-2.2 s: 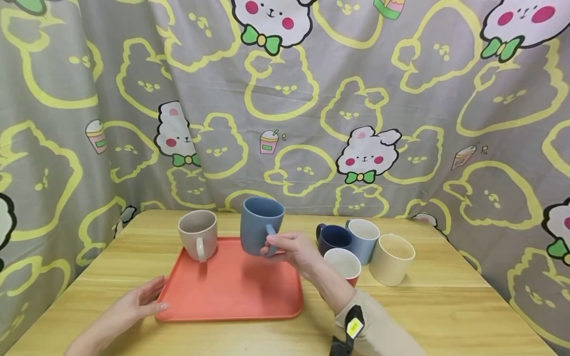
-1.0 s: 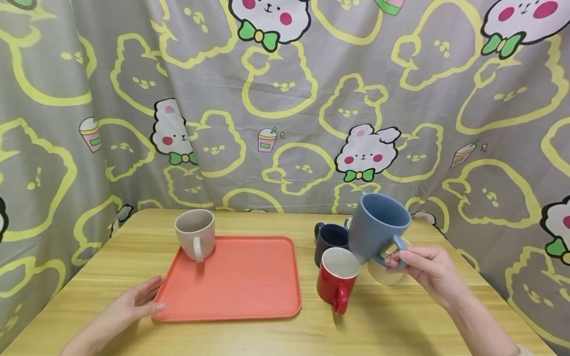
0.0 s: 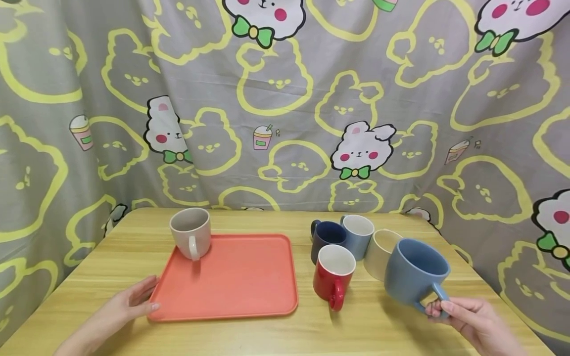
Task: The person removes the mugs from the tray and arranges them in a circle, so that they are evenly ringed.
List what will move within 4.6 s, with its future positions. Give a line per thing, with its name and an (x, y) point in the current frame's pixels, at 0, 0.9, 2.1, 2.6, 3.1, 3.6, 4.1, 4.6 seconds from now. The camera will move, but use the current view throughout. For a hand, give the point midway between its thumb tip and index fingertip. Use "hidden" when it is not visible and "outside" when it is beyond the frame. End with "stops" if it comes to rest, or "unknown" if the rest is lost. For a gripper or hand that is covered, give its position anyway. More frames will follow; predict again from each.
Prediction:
large blue mug: (415, 273) (401, 284) stops
right hand: (441, 308) (423, 320) (434, 304) (429, 274) (372, 238) (300, 218) (234, 228) (208, 241)

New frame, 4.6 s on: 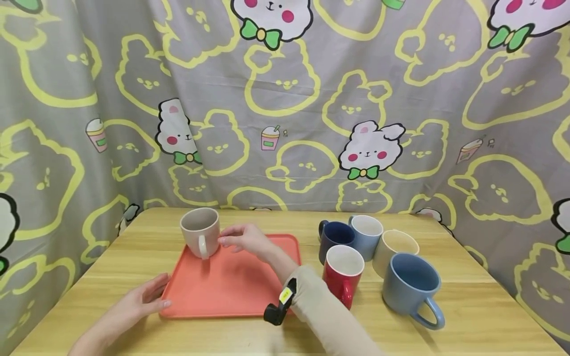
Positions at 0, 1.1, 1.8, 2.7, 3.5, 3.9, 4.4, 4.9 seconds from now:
gray-beige mug: (200, 232) (201, 234) (200, 243) (216, 257) (304, 239) (352, 240) (390, 259) (390, 283)
right hand: (217, 240) (200, 258) (201, 264) (226, 278) (323, 267) (376, 273) (415, 298) (417, 322)

